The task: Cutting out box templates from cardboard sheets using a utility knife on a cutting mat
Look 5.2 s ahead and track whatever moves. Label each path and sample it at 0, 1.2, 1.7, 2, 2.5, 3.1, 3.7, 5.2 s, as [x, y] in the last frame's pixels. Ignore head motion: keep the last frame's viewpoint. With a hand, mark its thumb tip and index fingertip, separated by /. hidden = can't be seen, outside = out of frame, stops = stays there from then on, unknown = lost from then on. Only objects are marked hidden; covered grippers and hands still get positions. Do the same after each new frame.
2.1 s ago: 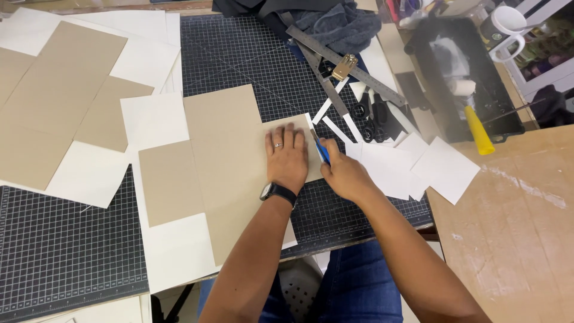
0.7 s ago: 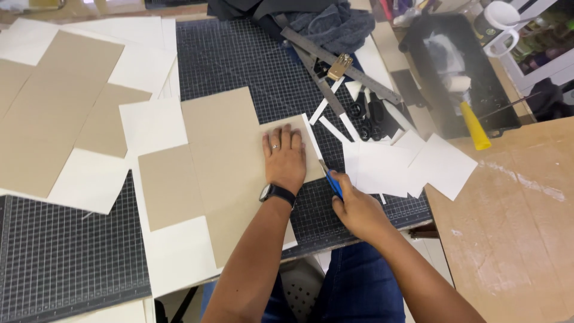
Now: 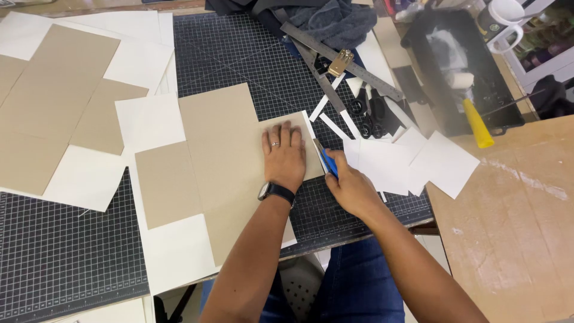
blue utility knife: [327, 161] [332, 174] [357, 153] [318, 139] [314, 129] [323, 152] [329, 164] [331, 167]
right hand: [328, 177]/[327, 159] [334, 193]/[332, 174] [353, 171]/[353, 150] [319, 154]/[318, 134] [316, 142]/[314, 125] [327, 168]/[323, 150] [332, 179]/[328, 162] [332, 179]/[330, 163]

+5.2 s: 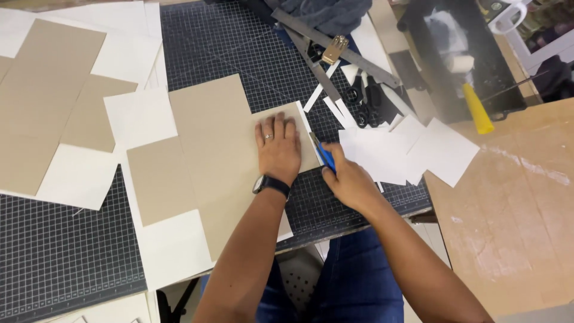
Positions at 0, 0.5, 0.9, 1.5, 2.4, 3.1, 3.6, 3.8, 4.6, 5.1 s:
blue utility knife: [326, 157] [324, 159] [331, 177] [358, 156] [327, 166] [329, 159] [329, 175] [332, 177] [341, 170] [369, 209]
thin white paper strip: [309, 132] [309, 132] [309, 132] [349, 123] [355, 116] stops
left hand: [298, 135]/[291, 122] [298, 134]/[291, 121] [298, 134]/[291, 121] [297, 134]/[291, 122] [297, 134]/[290, 122] [297, 134]/[290, 122] [297, 133]/[289, 121] [297, 134]/[290, 121] [296, 134]/[290, 122] [284, 163]/[285, 153]
right hand: [326, 170]/[324, 153] [326, 175]/[323, 157] [336, 196]/[330, 175] [354, 172]/[354, 151] [331, 186]/[326, 167] [331, 176]/[329, 156] [334, 191]/[329, 170] [338, 194]/[333, 172] [340, 190]/[339, 167] [368, 221]/[363, 197]

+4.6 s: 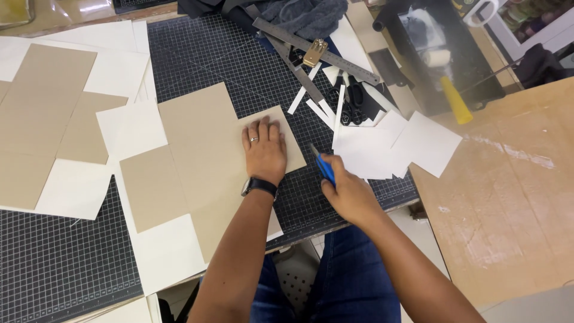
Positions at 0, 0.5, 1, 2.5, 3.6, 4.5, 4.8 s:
blue utility knife: [325, 168] [353, 204] [333, 225] [245, 205] [279, 231] [320, 206] [329, 183]
cross-shaped cardboard template on white sheet: [209, 170] [209, 170] [216, 165] [226, 151] [221, 155] [235, 145] [240, 153]
left hand: [283, 136]/[276, 125] [272, 165]/[272, 155] [251, 236]/[243, 219] [229, 197]/[220, 178] [227, 197]/[219, 178] [217, 162]/[195, 143] [209, 179]/[191, 164]
right hand: [325, 187]/[323, 165] [353, 216]/[348, 193] [327, 237]/[330, 206] [257, 227]/[249, 203] [293, 258]/[284, 229] [317, 218]/[329, 194] [327, 187]/[343, 166]

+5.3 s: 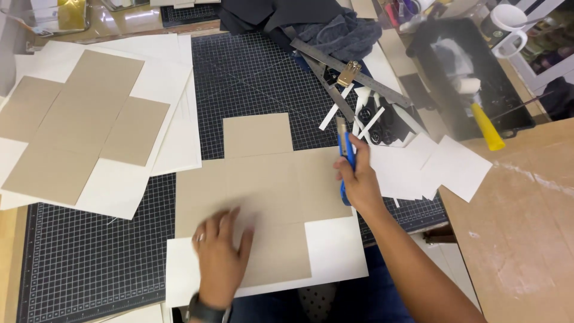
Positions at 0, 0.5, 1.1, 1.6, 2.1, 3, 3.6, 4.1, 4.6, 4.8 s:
blue utility knife: [346, 157] [300, 128] [293, 127] [294, 150] [298, 137] [297, 158] [300, 139] [299, 154] [296, 143] [296, 153]
left hand: [249, 230]/[239, 210] [283, 130]/[280, 121] stops
right hand: [340, 158]/[349, 139] [299, 140]/[300, 121] [294, 137]/[294, 122] [297, 161]/[297, 146] [297, 147]/[300, 133] [300, 171]/[299, 157] [298, 147]/[300, 133] [297, 165]/[299, 151] [294, 154]/[295, 140] [296, 164]/[295, 150]

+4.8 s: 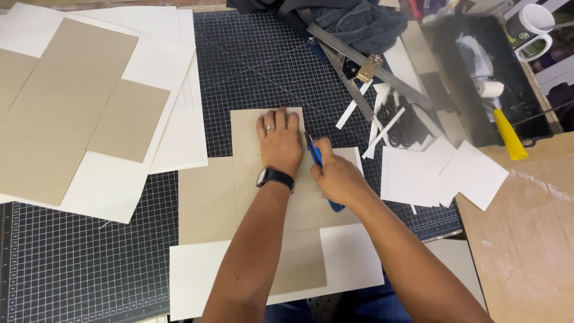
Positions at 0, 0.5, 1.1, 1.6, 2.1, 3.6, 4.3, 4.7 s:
blue utility knife: [316, 155] [326, 151] [317, 154] [318, 168] [399, 218] [331, 208] [341, 245] [352, 272]
cross-shaped cardboard template on white sheet: [274, 191] [274, 191] [274, 191] [274, 191] [276, 198] [266, 157] stops
left hand: [296, 129]/[294, 119] [295, 128]/[294, 118] [295, 129]/[295, 118] [295, 128]/[295, 120] [328, 299]/[329, 248] [319, 210]/[312, 194] stops
right hand: [316, 168]/[314, 152] [321, 164]/[322, 146] [318, 167]/[316, 150] [322, 183]/[319, 166] [395, 228]/[404, 204] [334, 223]/[331, 203] [345, 267]/[341, 239] [353, 291]/[350, 258]

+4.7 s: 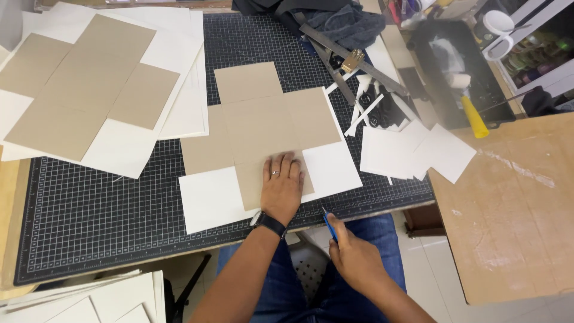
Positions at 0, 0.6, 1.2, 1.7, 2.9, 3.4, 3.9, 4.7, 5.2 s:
blue utility knife: [331, 228] [368, 199] [316, 173] [316, 172] [353, 178] [318, 171] [316, 171] [315, 172] [318, 194]
right hand: [331, 244]/[330, 216] [368, 212]/[368, 191] [318, 185]/[316, 167] [318, 184]/[316, 166] [355, 192]/[354, 175] [319, 183]/[318, 166] [316, 185]/[316, 167] [317, 184]/[316, 167] [323, 208]/[320, 189]

